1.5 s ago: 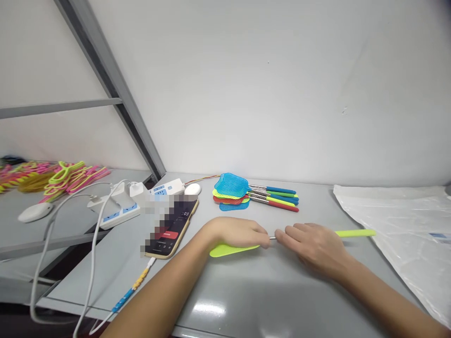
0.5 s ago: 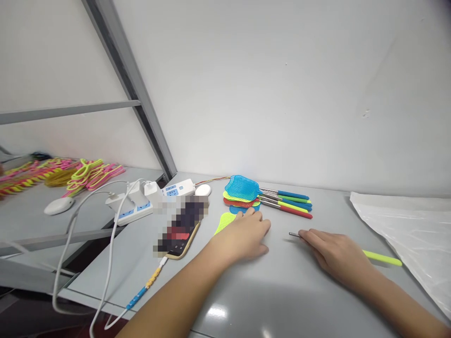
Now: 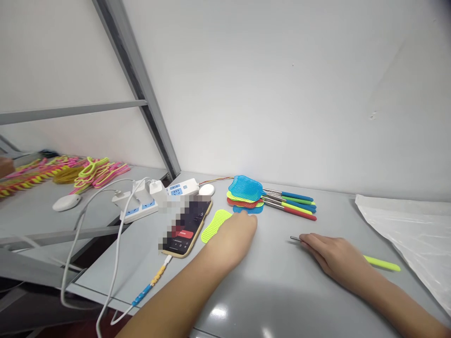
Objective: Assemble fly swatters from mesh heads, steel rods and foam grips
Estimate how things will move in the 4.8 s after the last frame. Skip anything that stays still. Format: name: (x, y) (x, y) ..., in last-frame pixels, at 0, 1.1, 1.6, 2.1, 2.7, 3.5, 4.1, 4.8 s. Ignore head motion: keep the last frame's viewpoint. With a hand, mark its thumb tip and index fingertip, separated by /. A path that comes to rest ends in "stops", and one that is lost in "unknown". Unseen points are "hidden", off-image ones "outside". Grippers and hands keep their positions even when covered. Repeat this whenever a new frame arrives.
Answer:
steel telescopic rod: (297, 238) (297, 242) (291, 228) (298, 234) (293, 232) (241, 243) (295, 234) (311, 271)
neon green foam grip: (382, 264) (379, 261) hidden hidden (310, 236) (321, 256) (359, 238) (288, 225)
left hand: (238, 232)/(249, 235) (288, 241)/(285, 247) (266, 221)/(264, 227) (293, 238)/(284, 237) (295, 235)/(288, 239) (288, 256)/(295, 259) (291, 237)/(276, 244) (306, 274)/(299, 272)
right hand: (308, 246)/(300, 243) (304, 249)/(300, 252) (312, 237)/(314, 239) (308, 241)/(311, 243) (309, 241)/(320, 247) (312, 260)/(331, 268) (357, 244)/(353, 242) (293, 229)/(288, 221)

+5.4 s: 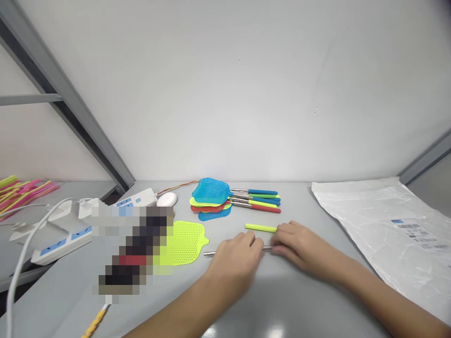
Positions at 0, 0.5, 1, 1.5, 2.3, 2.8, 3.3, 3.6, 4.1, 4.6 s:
steel telescopic rod: (266, 248) (270, 228) (271, 232) (266, 240) (272, 233) (268, 239) (261, 223) (257, 221) (258, 222) (262, 224)
left hand: (260, 252)/(256, 256) (234, 226)/(229, 231) (245, 232)/(240, 237) (224, 207)/(240, 210) (245, 226)/(237, 238) (249, 231)/(246, 244) (238, 220)/(237, 226) (236, 220)/(234, 220) (254, 238)/(251, 241) (252, 233)/(251, 235)
right hand: (275, 249)/(275, 248) (282, 234)/(288, 235) (282, 237)/(292, 241) (277, 243)/(289, 247) (284, 238)/(292, 241) (282, 242)/(293, 249) (282, 229)/(275, 223) (281, 225)/(277, 225) (275, 225)/(271, 225) (277, 214)/(274, 216)

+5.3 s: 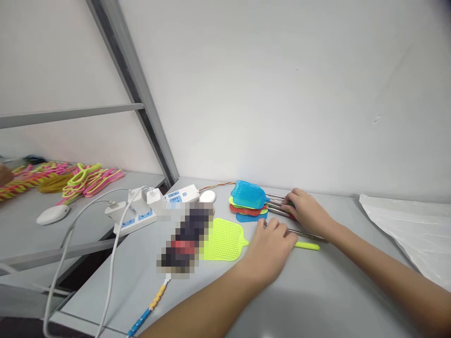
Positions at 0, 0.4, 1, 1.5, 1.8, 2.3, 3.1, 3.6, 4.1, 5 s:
blue mesh head: (249, 193) (252, 191) (263, 179) (290, 190) (295, 190) (295, 193) (286, 215) (288, 220) (216, 238) (227, 242)
steel telescopic rod: (277, 197) (282, 197) (290, 194) (328, 208) (332, 207) (332, 209) (322, 226) (324, 226) (296, 235) (250, 249)
blue foam grip: hidden hidden hidden hidden hidden hidden (384, 236) (392, 240) (362, 243) (315, 248)
left hand: (291, 242)/(289, 243) (293, 245)/(291, 245) (294, 245)/(291, 244) (294, 237)/(294, 233) (295, 237)/(299, 227) (294, 235)/(294, 231) (281, 210)/(281, 212) (288, 212)/(282, 231) (213, 233)/(212, 236) (218, 261)/(216, 238)
right hand: (284, 204)/(287, 207) (290, 201)/(291, 204) (294, 196)/(294, 201) (332, 211)/(333, 213) (336, 211)/(335, 212) (335, 213)/(335, 214) (326, 227)/(321, 226) (328, 230)/(316, 227) unknown

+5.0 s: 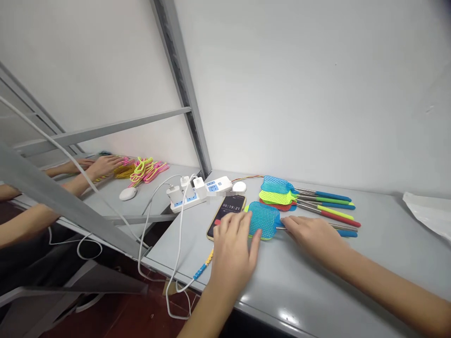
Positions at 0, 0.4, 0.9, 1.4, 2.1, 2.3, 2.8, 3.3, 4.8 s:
steel telescopic rod: (282, 228) (277, 226) (280, 224) (280, 222) (336, 235) (342, 218) (342, 224) (350, 238) hidden
blue foam grip: (347, 233) (335, 230) (341, 242) (342, 246) (422, 257) (368, 228) (372, 234) (364, 241) hidden
left hand: (258, 232)/(255, 214) (267, 238)/(268, 225) (264, 237)/(273, 231) (260, 237)/(278, 230) (331, 233)/(323, 240) (332, 216)/(325, 220) (332, 223)/(326, 225) (335, 237)/(345, 241) (367, 261)/(369, 265)
right hand: (294, 228)/(291, 233) (284, 227)/(284, 232) (280, 227)/(282, 228) (281, 227)/(283, 228) (333, 236)/(339, 241) (362, 234)/(371, 238) (372, 238)/(367, 234) (362, 242)/(362, 242) (404, 262)/(425, 293)

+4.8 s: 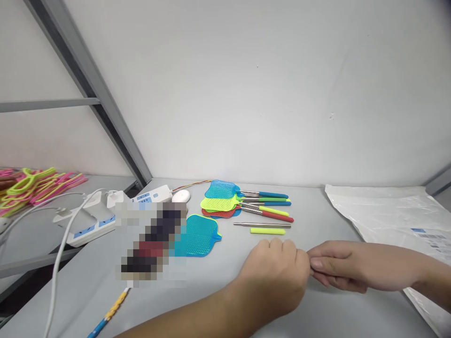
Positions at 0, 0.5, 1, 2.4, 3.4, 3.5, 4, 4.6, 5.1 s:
steel telescopic rod: hidden hidden (299, 266) (256, 208) (261, 216) (261, 215) (262, 215) (266, 228) (257, 223)
blue foam grip: hidden (306, 264) (310, 266) (260, 236) (262, 237) (262, 237) (260, 234) (270, 235) (270, 235)
left hand: (292, 267)/(293, 272) (286, 272)/(283, 275) (297, 273)/(286, 287) (241, 216)/(240, 218) (246, 222)/(246, 222) (246, 221)/(246, 221) (247, 222)/(248, 221) (253, 230)/(258, 230) (242, 216)/(241, 219)
right hand: (316, 265)/(332, 293) (310, 269)/(324, 278) (321, 264)/(326, 264) (267, 238)/(265, 237) (268, 247)/(272, 238) (268, 243)/(272, 239) (270, 237)/(274, 239) (268, 233)/(271, 217) (281, 222)/(279, 225)

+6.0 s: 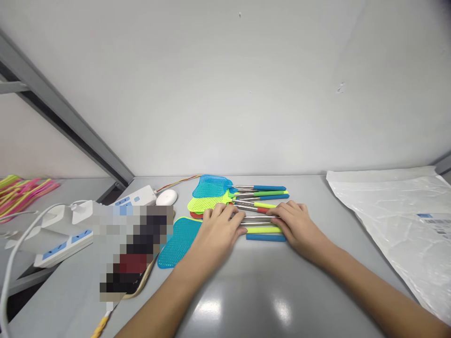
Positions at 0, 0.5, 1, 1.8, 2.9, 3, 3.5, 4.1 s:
steel telescopic rod: (256, 218) (260, 223) (260, 228) (264, 232) stops
steel telescopic rod: (256, 223) (260, 227) (260, 232) (266, 237) stops
blue foam grip: (266, 238) (263, 239) (257, 242) (270, 248) stops
blue mesh head: (212, 186) (212, 186) (212, 186) (212, 186) (231, 281) (237, 295) (249, 293) (192, 264)
steel telescopic rod: (244, 188) (244, 188) (244, 188) (241, 192) (303, 318) (305, 337) (298, 306) (264, 292)
blue foam grip: (270, 188) (270, 188) (270, 188) (262, 191) (397, 322) outside (403, 321) (343, 289)
left hand: (245, 229)/(245, 219) (263, 244)/(257, 222) (259, 246)/(253, 230) (265, 254)/(256, 228) (214, 324)/(226, 302) (217, 333)/(228, 309) (241, 298)/(249, 308) (170, 276)/(174, 255)
right hand: (275, 218)/(267, 218) (271, 230)/(269, 224) (269, 239)/(268, 229) (258, 191)/(258, 189) (323, 321)/(315, 301) (314, 330)/(305, 305) (300, 305)/(300, 311) (277, 290)/(273, 291)

